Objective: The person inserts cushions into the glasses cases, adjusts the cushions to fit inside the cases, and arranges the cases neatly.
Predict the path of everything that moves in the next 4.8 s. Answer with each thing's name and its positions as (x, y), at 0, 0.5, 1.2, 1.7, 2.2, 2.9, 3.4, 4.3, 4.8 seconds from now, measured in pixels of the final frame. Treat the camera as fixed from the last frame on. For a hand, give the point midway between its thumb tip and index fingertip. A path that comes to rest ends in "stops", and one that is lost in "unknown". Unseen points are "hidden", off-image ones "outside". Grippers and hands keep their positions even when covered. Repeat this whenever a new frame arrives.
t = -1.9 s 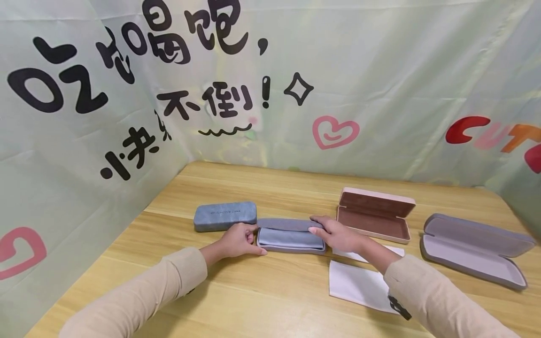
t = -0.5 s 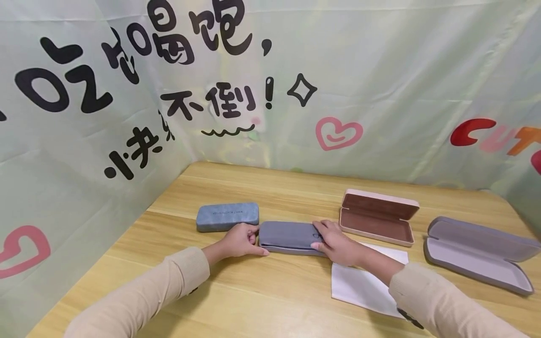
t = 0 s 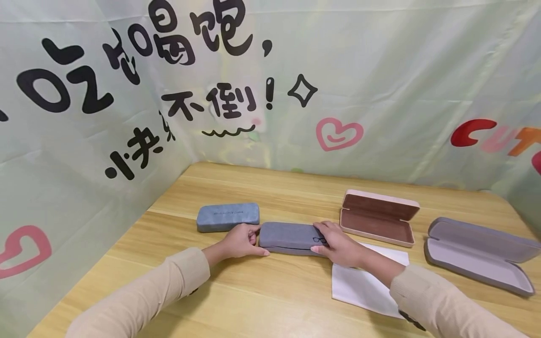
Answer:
left hand: (271, 240) (270, 239) (268, 243) (265, 246) (260, 244) (267, 232) (294, 230) (343, 234) (352, 240)
right hand: (318, 236) (317, 238) (315, 241) (314, 242) (324, 244) (358, 247) (375, 248) (396, 251) (396, 253)

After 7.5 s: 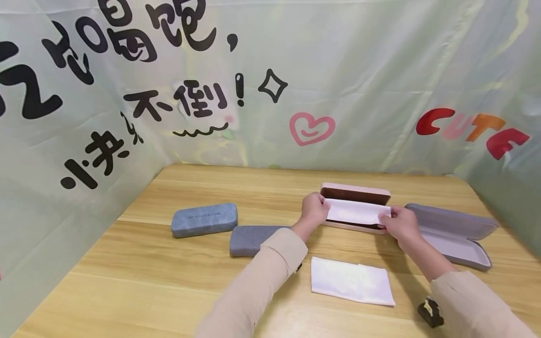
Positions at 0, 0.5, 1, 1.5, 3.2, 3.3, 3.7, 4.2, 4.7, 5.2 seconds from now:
pink glasses case: (356, 205) (356, 205) (356, 205) (356, 205) (354, 208) (354, 208) (352, 209) (350, 212) stops
narrow white folded cloth: (357, 212) (357, 213) (356, 214) (356, 214) (351, 217) (352, 217) (349, 218) (348, 221) stops
left hand: (333, 207) (331, 208) (331, 210) (333, 209) (329, 218) (331, 217) (330, 222) (326, 222) (323, 222) (328, 223)

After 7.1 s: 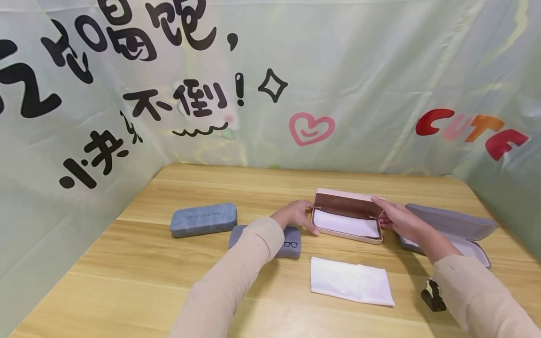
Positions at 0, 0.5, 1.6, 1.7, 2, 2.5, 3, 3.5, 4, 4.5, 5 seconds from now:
right hand: (379, 202) (379, 205) (377, 212) (377, 213) (377, 214) (377, 217) (376, 221) (375, 227) (374, 229) (373, 222) (387, 224)

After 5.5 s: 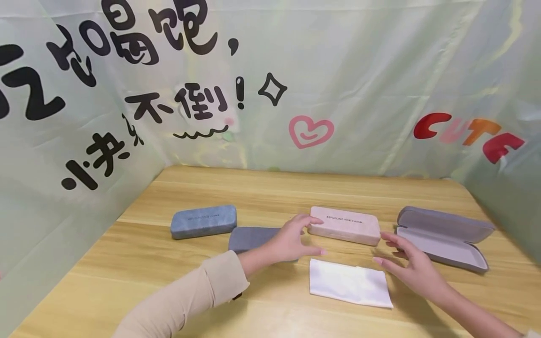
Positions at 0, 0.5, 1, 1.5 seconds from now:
left hand: (330, 239) (334, 273) stops
right hand: (384, 248) (379, 264) (379, 272) (383, 283)

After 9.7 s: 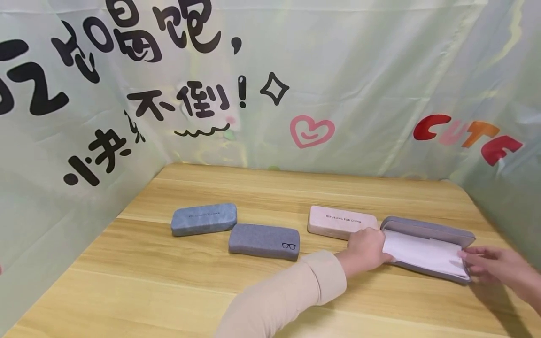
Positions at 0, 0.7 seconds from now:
right hand: (471, 253) (474, 240)

